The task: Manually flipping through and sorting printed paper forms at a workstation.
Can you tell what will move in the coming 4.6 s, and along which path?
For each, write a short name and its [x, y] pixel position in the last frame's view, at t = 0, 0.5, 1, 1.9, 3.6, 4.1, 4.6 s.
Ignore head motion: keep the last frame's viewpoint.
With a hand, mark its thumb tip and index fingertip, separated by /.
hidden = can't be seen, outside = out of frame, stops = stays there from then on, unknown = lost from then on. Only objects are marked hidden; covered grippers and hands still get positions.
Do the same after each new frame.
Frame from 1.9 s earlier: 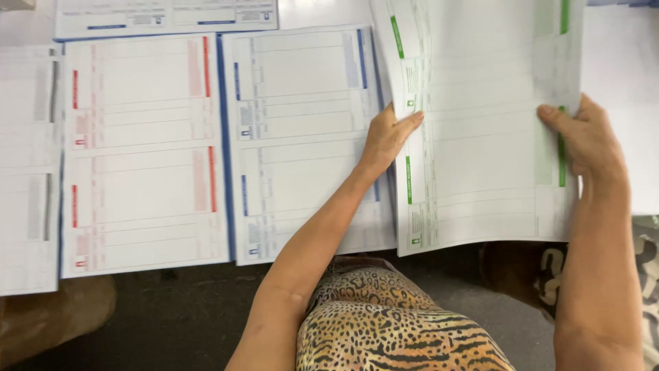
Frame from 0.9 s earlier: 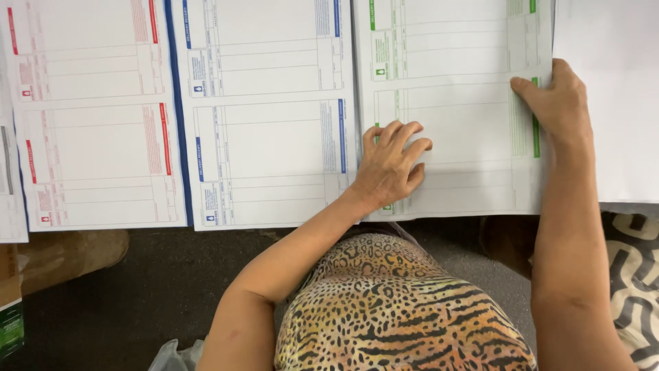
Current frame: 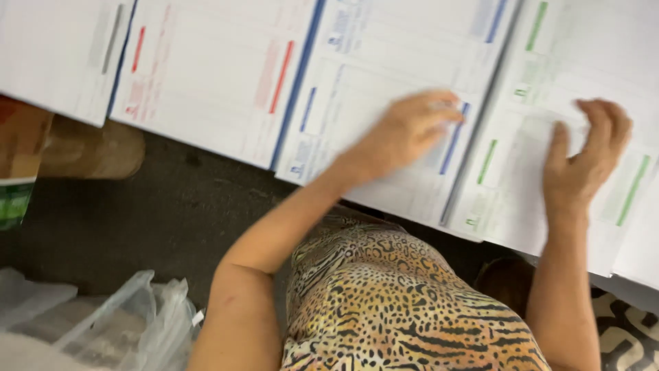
stack of blue-printed forms: [396, 72] [396, 72] [396, 72] [396, 72] [394, 86] [345, 72] [295, 57]
left hand: [444, 132]/[461, 122] [253, 83]/[266, 70] [365, 128]/[382, 122] [494, 203]/[494, 187] [296, 141]/[316, 121] [293, 16]/outside outside
right hand: [556, 124]/[573, 105] [353, 206]/[350, 171] outside [569, 120]/[598, 99] [377, 138]/[391, 111] unknown

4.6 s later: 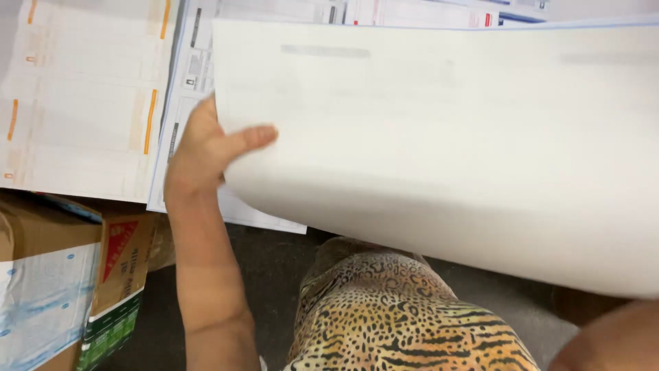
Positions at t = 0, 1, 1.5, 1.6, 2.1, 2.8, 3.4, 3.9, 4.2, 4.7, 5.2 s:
stack of blue-printed forms: [453, 144] [422, 88] [437, 95] [434, 96] [441, 115] [415, 105] [441, 123] [537, 34] [386, 86] [387, 91] [382, 110]
left hand: [273, 131]/[267, 82] [236, 75]/[235, 77] [240, 113]/[243, 124] [264, 122]/[256, 106] [355, 118]/[389, 110] [323, 63]/[318, 56] [249, 107]/[239, 95] unknown
right hand: [640, 144]/[644, 122] [637, 135]/[623, 133] outside [607, 149]/[614, 143] [526, 105]/[530, 99] [522, 117]/[522, 105] [640, 159]/[647, 154] [602, 78]/[613, 73] [389, 185]/[380, 173] [460, 54]/[476, 32] [402, 96]/[398, 49]

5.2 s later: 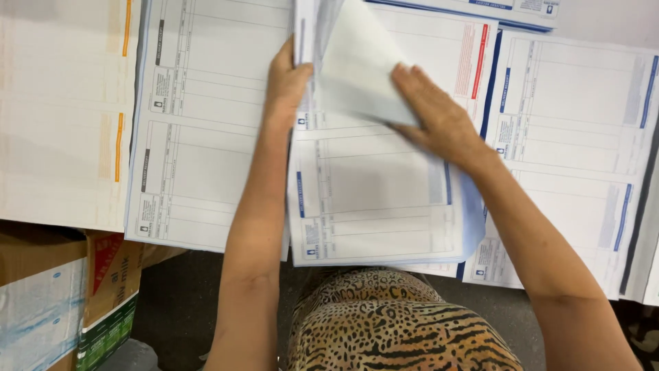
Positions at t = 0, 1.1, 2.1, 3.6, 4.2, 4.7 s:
stack of blue-printed forms: [376, 134] [460, 130] [424, 87] [546, 159] stops
left hand: [317, 66]/[310, 31] [333, 108]/[319, 64] outside [494, 161]/[482, 111] [501, 214]/[512, 189] [455, 199]/[472, 196]
right hand: [397, 122]/[394, 74] [621, 154]/outside [613, 59]/[603, 85] [603, 160]/[610, 147] [582, 175]/[620, 143] [533, 169]/[531, 154]

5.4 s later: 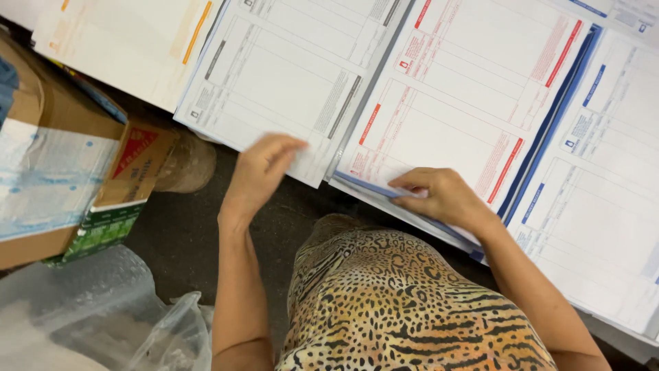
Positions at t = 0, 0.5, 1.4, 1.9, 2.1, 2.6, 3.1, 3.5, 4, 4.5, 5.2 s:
stack of red-printed forms: [463, 103] [463, 95] [581, 152] [392, 144] [390, 139] [432, 64] [432, 128] [421, 76] [403, 115] [441, 71] [440, 71]
left hand: [287, 147]/[299, 140] [375, 184]/[388, 180] [393, 53]/[403, 27] [288, 93]/[282, 69] [315, 107]/[297, 75] [217, 89]/[219, 93] [241, 91]/[234, 72] [293, 33]/[292, 7] [314, 84]/[304, 55] [269, 56]/[274, 40] [253, 66]/[232, 35]
right hand: [396, 203]/[393, 182] [394, 195]/[391, 163] outside [507, 122]/[525, 99] [478, 120]/[497, 93] outside/[635, 114] [651, 120]/[654, 110] [558, 73]/[564, 60] [487, 162]/[457, 123] [586, 91]/[585, 88] [616, 93]/[630, 61]

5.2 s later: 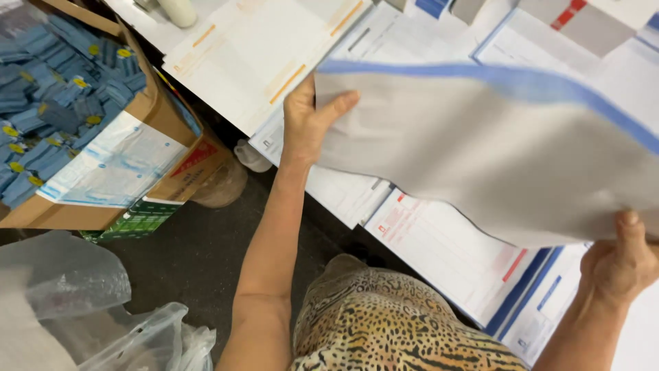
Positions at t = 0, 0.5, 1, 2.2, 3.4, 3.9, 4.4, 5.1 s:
stack of red-printed forms: [484, 155] [545, 129] [436, 164] [439, 174] [558, 158] [497, 181] [494, 187] [482, 184]
left hand: [352, 100]/[347, 75] [392, 27]/[387, 6] [400, 90]/[396, 86] [413, 129]/[416, 87] [466, 139]/[462, 123] [459, 142]/[459, 134] [456, 177]/[471, 147] [447, 186]/[464, 174]
right hand: [620, 214]/[634, 195] outside [404, 258]/[398, 230] [491, 154]/[502, 143] [591, 236]/[640, 244] [553, 206]/[558, 199] [541, 212]/[545, 211] [487, 213]/[498, 193]

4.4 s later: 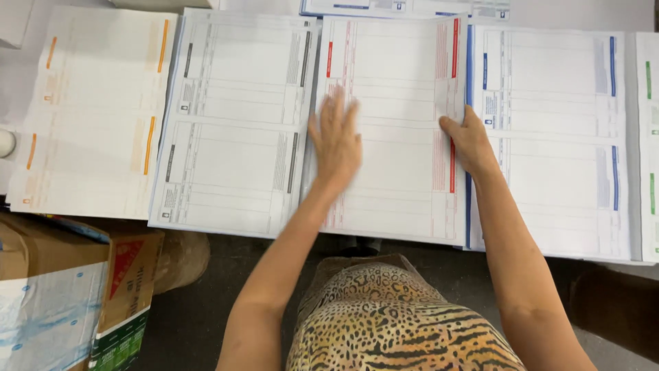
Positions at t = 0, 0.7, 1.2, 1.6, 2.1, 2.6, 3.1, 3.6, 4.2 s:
stack of red-printed forms: [391, 126] [378, 133] stops
stack of gray-printed forms: [239, 124] [239, 124] [239, 124] [239, 124] [229, 123] [226, 125] [224, 104] [246, 97] [198, 155]
left hand: [356, 139]/[348, 106] [352, 155]/[358, 135] [136, 162]/[135, 146] [76, 179]/[79, 168] [130, 199]/[142, 192] [182, 226]/[197, 229] [177, 164]/[195, 149] [46, 128]/[47, 102] [91, 150]/[87, 141]
right hand: [442, 120]/[447, 113] [401, 153]/[398, 130] [226, 252]/[216, 223] [217, 230]/[198, 203] [211, 199]/[214, 189] [207, 197]/[210, 186] [209, 148]/[191, 129] unknown

